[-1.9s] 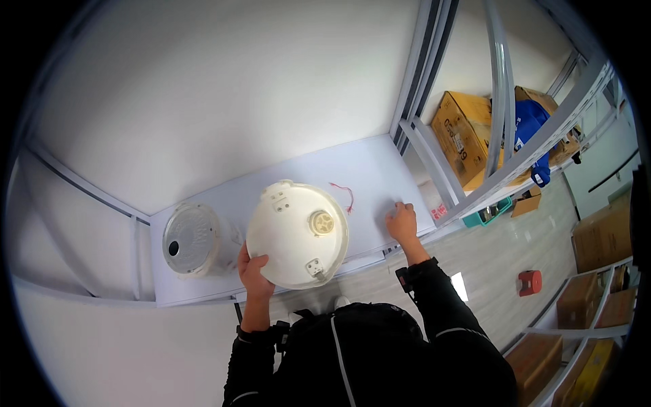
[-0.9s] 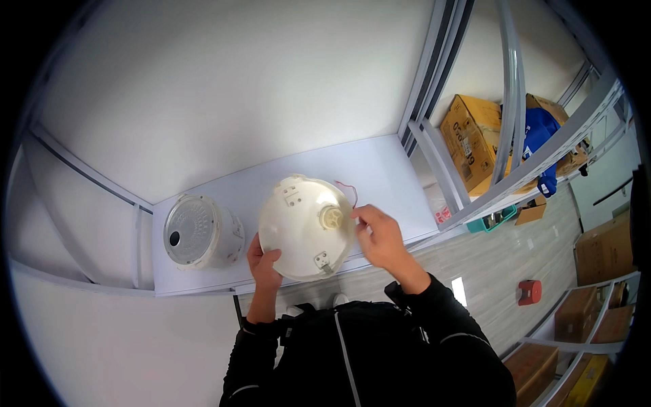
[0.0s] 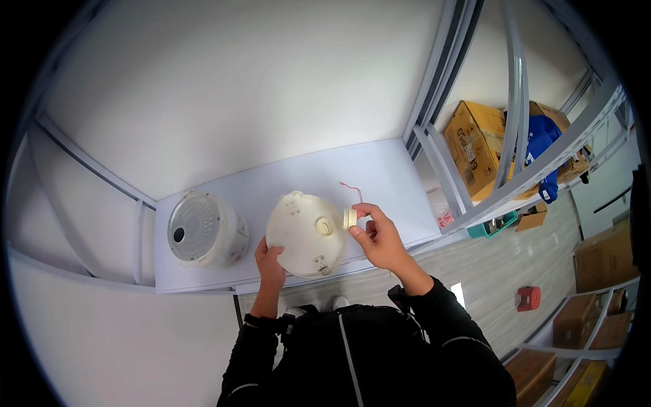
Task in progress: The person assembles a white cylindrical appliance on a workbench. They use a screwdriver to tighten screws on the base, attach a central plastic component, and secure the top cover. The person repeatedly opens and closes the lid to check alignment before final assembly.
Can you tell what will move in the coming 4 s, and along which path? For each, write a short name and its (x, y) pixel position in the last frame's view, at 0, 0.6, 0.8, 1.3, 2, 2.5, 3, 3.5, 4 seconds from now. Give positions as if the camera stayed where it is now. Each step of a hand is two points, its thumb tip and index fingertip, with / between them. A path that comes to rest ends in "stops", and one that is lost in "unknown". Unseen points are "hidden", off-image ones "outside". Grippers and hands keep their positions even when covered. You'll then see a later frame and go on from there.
round white plastic top cover: (306, 235) (292, 234) stops
small cream plastic steam valve cap: (350, 219) (344, 222) (345, 221) (341, 218) (340, 217) (341, 243) hidden hidden hidden
left hand: (279, 248)/(279, 231) (268, 248)/(266, 237) (267, 243)/(260, 238) (278, 243)/(261, 230) (305, 232)/(309, 224) (305, 230)/(306, 226) (302, 219)/(301, 218) (306, 225)/(304, 218) (311, 233)/(307, 219)
right hand: (349, 231)/(353, 212) (346, 234)/(348, 213) (345, 234)/(349, 212) (342, 230)/(343, 211) (345, 225)/(343, 208) (342, 245)/(335, 235) (339, 236)/(336, 231) (319, 234)/(321, 221) (321, 233)/(319, 223)

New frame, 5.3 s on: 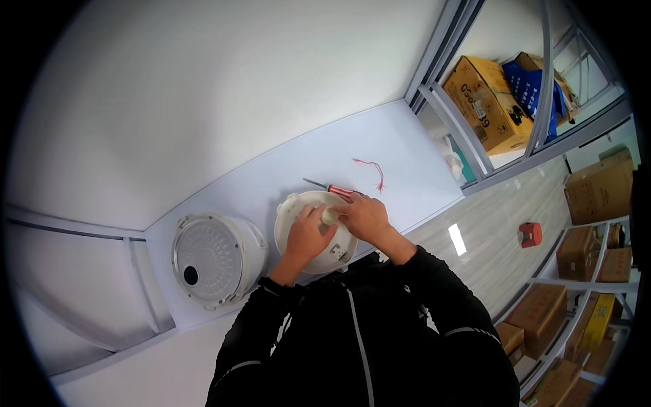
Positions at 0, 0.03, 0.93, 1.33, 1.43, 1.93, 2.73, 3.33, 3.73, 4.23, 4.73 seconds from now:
round white plastic top cover: (316, 231) (316, 231) (323, 222) (325, 197) (325, 194) (324, 192) (324, 191) (321, 192) (321, 195) stops
small cream plastic steam valve cap: hidden hidden hidden hidden (392, 190) (414, 179) (381, 179) (370, 179) (366, 180) stops
left hand: (334, 226)/(325, 206) (334, 226)/(325, 205) (297, 226)/(269, 204) (298, 216)/(279, 192) (295, 220)/(285, 191) (298, 219)/(300, 195) (298, 221)/(303, 192) (299, 224)/(305, 191) (299, 226)/(307, 196) (302, 231)/(312, 198) (303, 233)/(312, 202)
right hand: (342, 218)/(336, 210) (342, 218)/(336, 210) (363, 208)/(355, 196) (378, 192)/(370, 176) (379, 190)/(372, 173) (416, 202)/(414, 157) (380, 194)/(384, 164) (369, 197)/(377, 169) (363, 196)/(370, 172) stops

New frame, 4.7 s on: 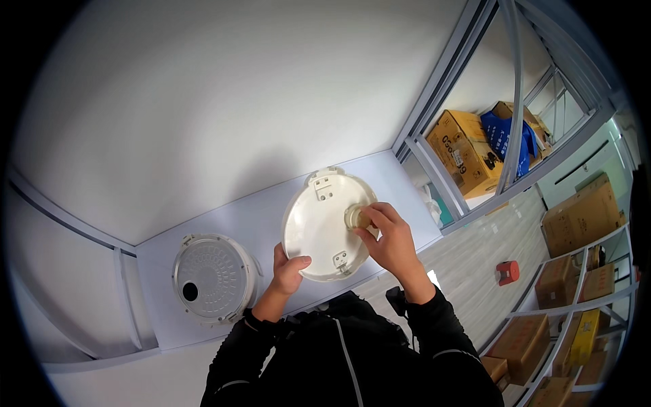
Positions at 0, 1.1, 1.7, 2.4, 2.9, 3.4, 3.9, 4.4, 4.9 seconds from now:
round white plastic top cover: (330, 225) (331, 226) (338, 232) (390, 263) (408, 297) (404, 298) (387, 304) (296, 302) (207, 293)
small cream plastic steam valve cap: (359, 217) (359, 219) hidden hidden hidden hidden (394, 275) hidden hidden
left hand: (302, 260)/(311, 234) (308, 264)/(318, 235) (322, 270)/(329, 241) (346, 279)/(327, 245) (354, 313)/(352, 283) (390, 351)/(392, 335) (378, 346)/(389, 339) (266, 347)/(256, 331) (183, 306)/(171, 270)
right hand: (359, 231)/(363, 210) (351, 225)/(365, 213) (410, 211)/(389, 201) (431, 282)/(438, 239) (454, 305)/(449, 265) (424, 296)/(408, 273) (414, 342)/(408, 277) (309, 343)/(314, 305) (233, 323)/(207, 322)

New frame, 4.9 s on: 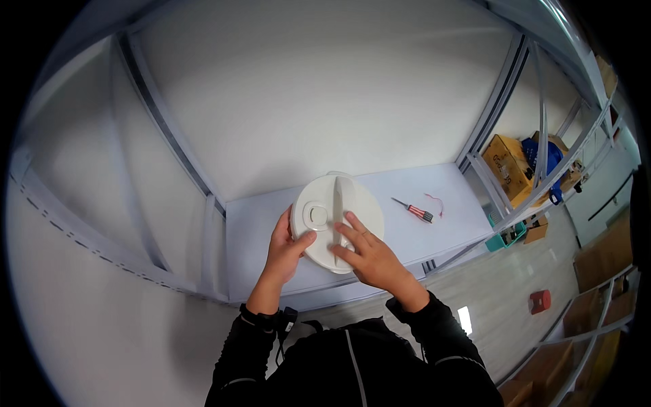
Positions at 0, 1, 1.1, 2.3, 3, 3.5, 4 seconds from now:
round white plastic top cover: (338, 221) (328, 204) (329, 204) (330, 213) (329, 215) stops
left hand: (311, 230)/(299, 203) (298, 213)/(281, 200) (297, 209)/(280, 195) (307, 224)/(288, 209) (313, 227)/(285, 215) (318, 226)/(287, 216) (322, 229)/(288, 217)
right hand: (353, 251)/(334, 245) (353, 221)/(371, 197) (358, 212)/(368, 195) (355, 221)/(363, 208) (355, 208)/(368, 189) (351, 208)/(356, 188) (352, 211)/(358, 190)

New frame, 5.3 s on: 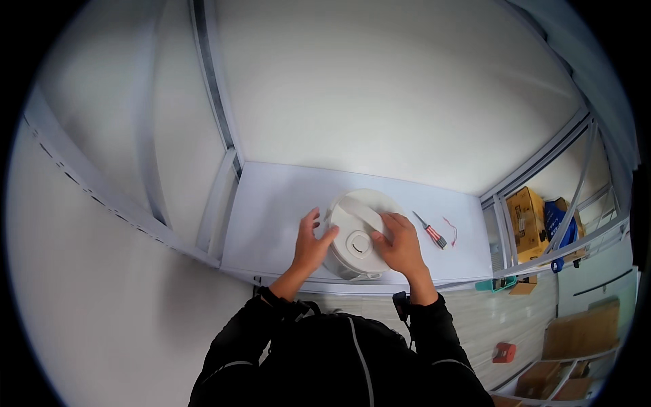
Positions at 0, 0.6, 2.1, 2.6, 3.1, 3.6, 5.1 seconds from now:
round white plastic top cover: (367, 229) (380, 233) (368, 233) (370, 224) (327, 168) (322, 166) (368, 235)
white cylindrical rice cooker body: (361, 241) (367, 246) (379, 253) stops
left hand: (337, 229)/(319, 212) (358, 254)/(335, 214) (350, 259)/(337, 217) (340, 243)/(347, 224) (314, 201)/(311, 193) (317, 215)/(308, 196) (334, 269)/(339, 228)
right hand: (374, 235)/(380, 217) (402, 221)/(400, 220) (376, 211)/(382, 224) (381, 196)/(394, 188) (396, 236)/(402, 231) (371, 263)/(378, 243) (376, 254)/(401, 224)

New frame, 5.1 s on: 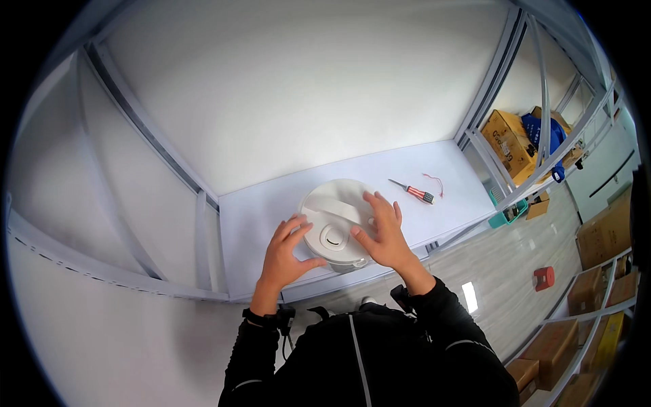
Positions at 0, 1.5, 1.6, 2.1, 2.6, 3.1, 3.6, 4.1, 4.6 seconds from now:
round white plastic top cover: (339, 220) (350, 220) (350, 220) (349, 214) (412, 193) (424, 211) (392, 224) (370, 236) (368, 233)
small cream plastic steam valve cap: hidden hidden hidden hidden hidden (426, 232) (406, 243) (389, 254) (383, 257)
white cylindrical rice cooker body: (339, 233) (339, 235) (339, 235) (334, 237) (342, 227) (333, 218) (319, 208) stops
left hand: (322, 263)/(309, 224) (341, 265)/(304, 212) (342, 265)/(303, 213) (342, 263)/(305, 214) (340, 261)/(307, 217) (316, 251)/(285, 214) (289, 236)/(268, 218) (327, 258)/(332, 260) (338, 255)/(337, 233)
right hand: (352, 234)/(365, 197) (315, 239)/(327, 214) (316, 238)/(327, 215) (323, 219)/(331, 200) (433, 172)/(424, 168) (456, 194)/(446, 177) (417, 197)/(400, 188) (386, 219)/(369, 214) (395, 222)/(390, 214)

